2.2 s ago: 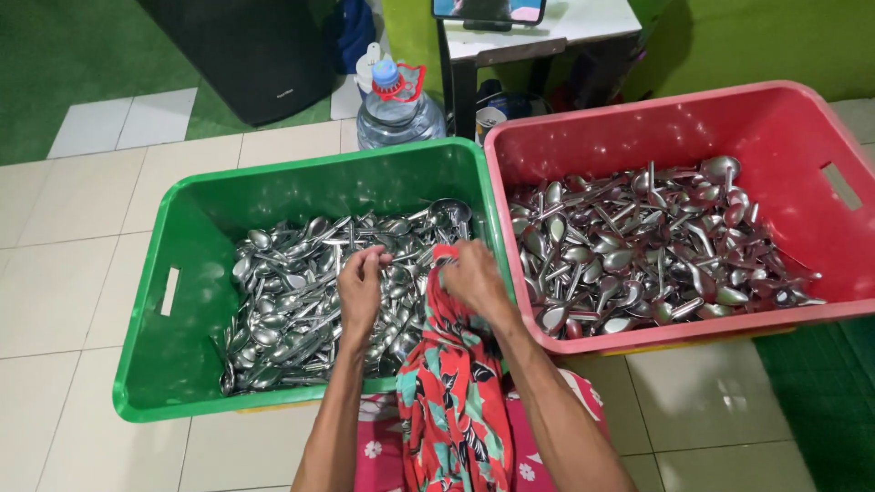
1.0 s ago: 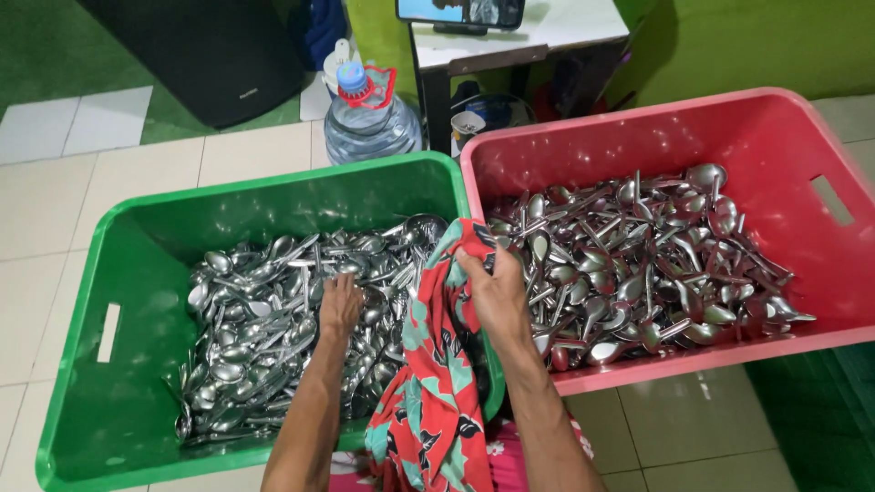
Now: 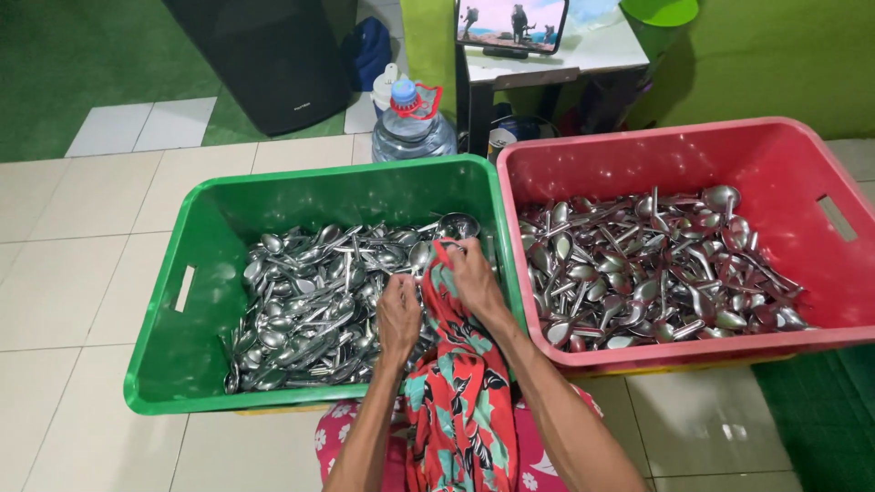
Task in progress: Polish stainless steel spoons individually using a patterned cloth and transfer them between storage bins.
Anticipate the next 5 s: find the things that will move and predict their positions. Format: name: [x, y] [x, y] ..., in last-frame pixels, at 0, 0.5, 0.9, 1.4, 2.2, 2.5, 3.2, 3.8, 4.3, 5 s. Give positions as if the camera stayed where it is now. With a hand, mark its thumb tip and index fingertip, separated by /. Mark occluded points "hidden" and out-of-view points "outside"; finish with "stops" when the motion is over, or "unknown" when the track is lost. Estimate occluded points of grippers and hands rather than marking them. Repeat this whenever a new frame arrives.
red and teal patterned cloth: [458, 383] [458, 403] [462, 378] [460, 383] [462, 380] [465, 380] [465, 388] [459, 402] stops
stainless steel spoon: [417, 262] [422, 279] [424, 272] [432, 281] [452, 289] [449, 287] [441, 281] [419, 283] [395, 288] [426, 254]
left hand: [405, 282]/[417, 288] [414, 286]/[423, 298] [414, 285]/[424, 297] [434, 289]/[440, 305] [446, 303]/[439, 323] [442, 292]/[447, 296] [440, 292]/[447, 280] [412, 280]/[428, 292] [376, 277]/[393, 273] [417, 287]/[432, 300]
right hand: [445, 251]/[446, 253] [430, 261]/[435, 259] [466, 235]/[472, 236] [438, 261]/[445, 258] [474, 241]/[467, 259] [474, 245]/[467, 263] [457, 248]/[451, 261] [415, 285]/[417, 300] [430, 278]/[431, 297] [426, 287]/[427, 278]

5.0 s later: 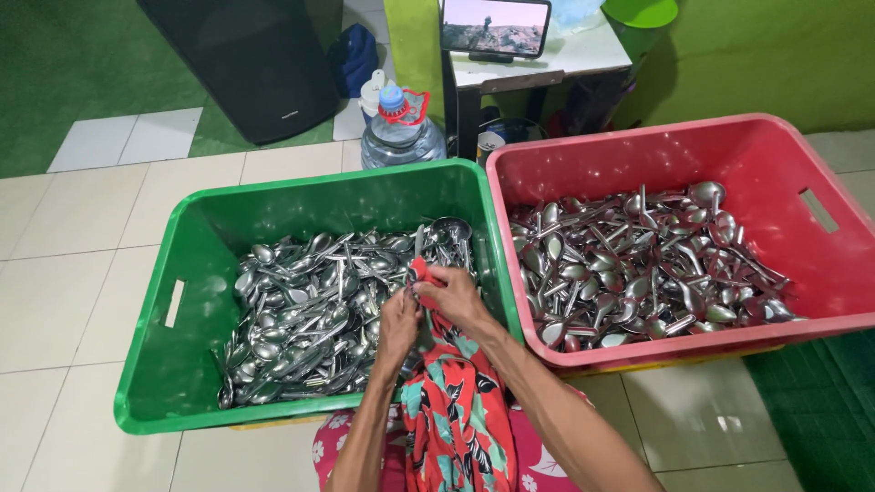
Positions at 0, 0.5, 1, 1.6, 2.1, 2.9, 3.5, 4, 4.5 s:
red and teal patterned cloth: [457, 403] [454, 389] [458, 378] [456, 394] [458, 409] [460, 389] [458, 406] stops
stainless steel spoon: [417, 260] [435, 293] [414, 290] [429, 295] [410, 288] [394, 295] [413, 282] [363, 284] hidden
left hand: [409, 293]/[424, 306] [438, 306]/[437, 332] [397, 287]/[422, 290] [436, 309]/[440, 311] [412, 305]/[416, 295] [390, 306]/[396, 305] [402, 306]/[404, 317] [371, 315]/[384, 307] [409, 241]/[412, 234]
right hand: [417, 294]/[418, 284] [452, 245]/[457, 247] [471, 243]/[475, 243] [438, 258]/[439, 271] [405, 274]/[402, 280] [469, 255]/[466, 258] [432, 267]/[433, 263] [437, 279]/[433, 280] [465, 253]/[459, 258]

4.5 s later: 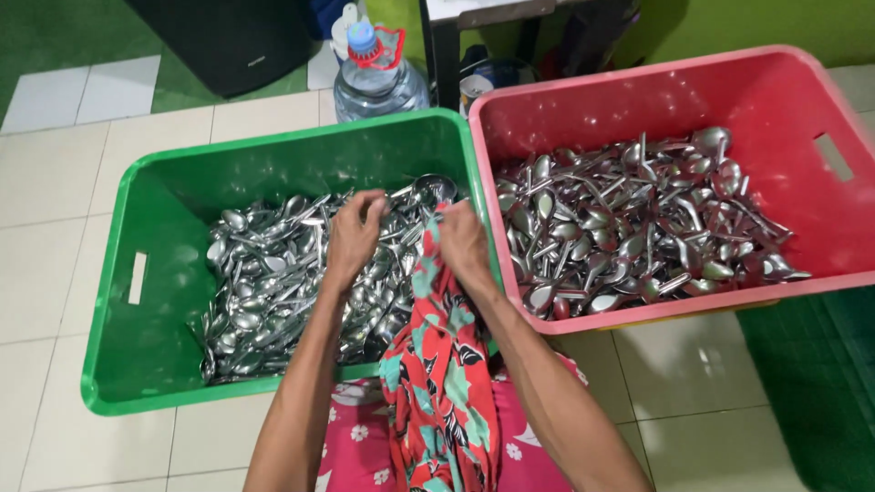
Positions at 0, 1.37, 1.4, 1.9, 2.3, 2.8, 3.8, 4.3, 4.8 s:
stainless steel spoon: hidden [368, 225] [372, 228] [390, 253] [397, 252] [387, 246] [394, 223] [410, 238] [416, 215]
left hand: [383, 203]/[387, 196] [360, 251]/[368, 255] [363, 255]/[374, 259] [384, 266]/[395, 278] [389, 268]/[398, 280] [381, 263]/[391, 270] [385, 260]/[386, 238] [399, 262]/[402, 242] [409, 268]/[404, 252]
right hand: [444, 215]/[439, 220] [430, 224]/[434, 203] [428, 224]/[429, 205] [404, 232]/[404, 227] [415, 228]/[416, 226] [395, 241]/[384, 234] [406, 221]/[402, 223] [425, 217]/[419, 217] [419, 222]/[412, 228]

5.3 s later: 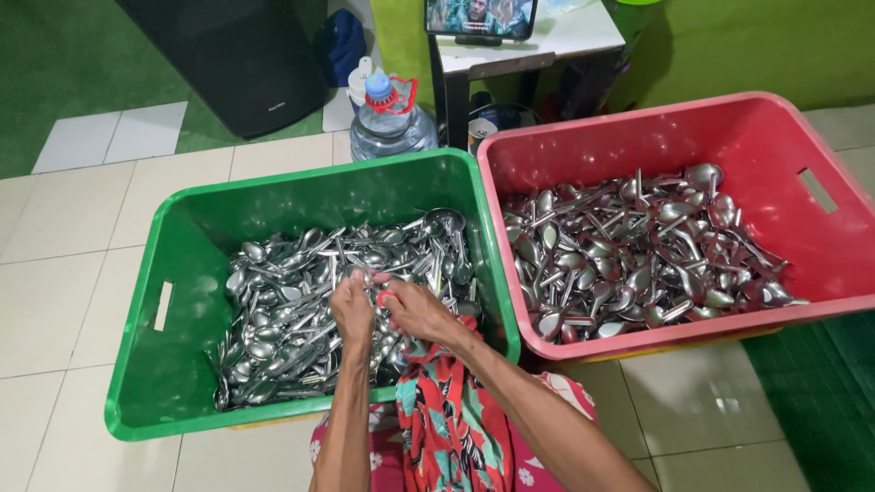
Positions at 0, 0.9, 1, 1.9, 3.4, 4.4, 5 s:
red and teal patterned cloth: [451, 410] [447, 400] [447, 401] [450, 384] [449, 395] [451, 379] [453, 413]
stainless steel spoon: [369, 283] [385, 273] [393, 273] [398, 270] [387, 271] [416, 274] [395, 281]
left hand: [360, 273]/[379, 283] [380, 287]/[397, 287] [387, 286]/[405, 289] [391, 289]/[404, 284] [378, 272]/[379, 269] [401, 296]/[406, 300] [386, 282]/[403, 283]
right hand: [385, 303]/[384, 312] [417, 270]/[409, 269] [418, 267]/[417, 256] [430, 250]/[439, 244] [402, 274]/[407, 283] [445, 239]/[446, 249] [395, 286]/[397, 284]

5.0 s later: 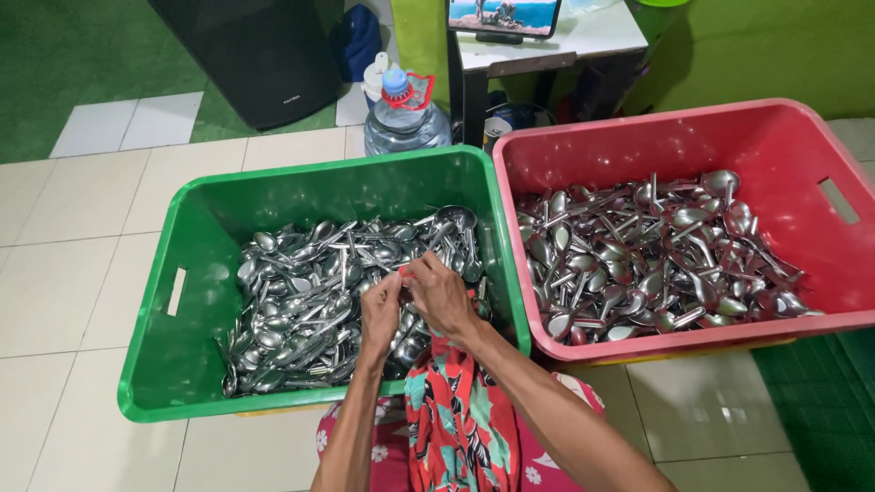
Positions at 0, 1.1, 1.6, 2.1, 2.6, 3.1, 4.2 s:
red and teal patterned cloth: [459, 410] [456, 367] [463, 367] [458, 408] [457, 410] [459, 399] [460, 333]
stainless steel spoon: [405, 276] [407, 241] [448, 281] [418, 249] hidden hidden hidden
left hand: [396, 276]/[413, 278] [396, 278]/[403, 276] [432, 299]/[438, 309] [385, 286]/[388, 289] [320, 272]/[323, 277] [391, 272]/[388, 267] [378, 268]/[380, 262]
right hand: [405, 281]/[407, 279] [447, 236]/[457, 242] [476, 226]/[468, 243] [412, 292]/[415, 291] [395, 320]/[410, 315] [453, 277]/[440, 262] [495, 208]/[475, 222]

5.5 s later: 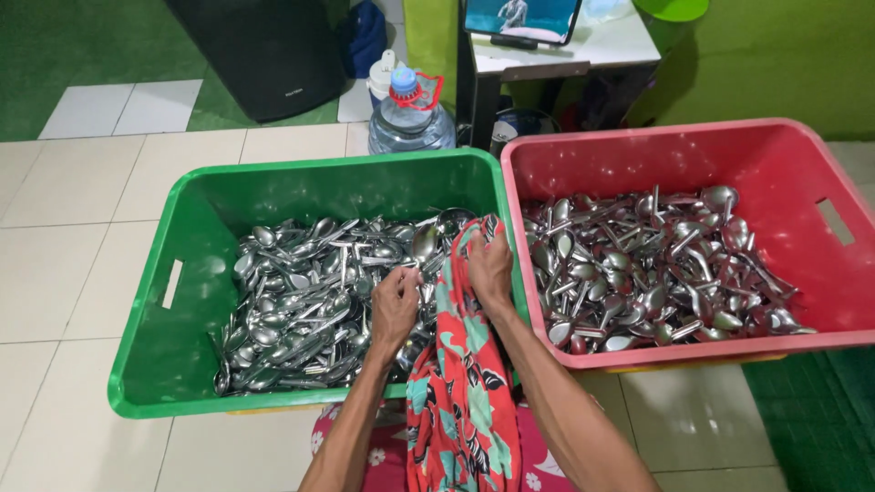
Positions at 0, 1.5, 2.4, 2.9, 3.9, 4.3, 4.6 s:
red and teal patterned cloth: [462, 369] [459, 371] [455, 401] [459, 382] [457, 383] [458, 384] [459, 394]
stainless steel spoon: [421, 254] [450, 296] [386, 264] [380, 235] [453, 315] [414, 323] [404, 259]
left hand: [416, 276]/[422, 288] [432, 272]/[423, 266] [363, 242]/[394, 241] [373, 247]/[404, 249] [417, 249]/[426, 239] [413, 258]/[422, 246] [398, 257]/[411, 248]
right hand: [474, 232]/[483, 234] [448, 256]/[439, 264] [415, 300]/[413, 318] [443, 274]/[432, 280] [445, 275]/[443, 277] [437, 271]/[431, 291] [424, 291]/[426, 300]

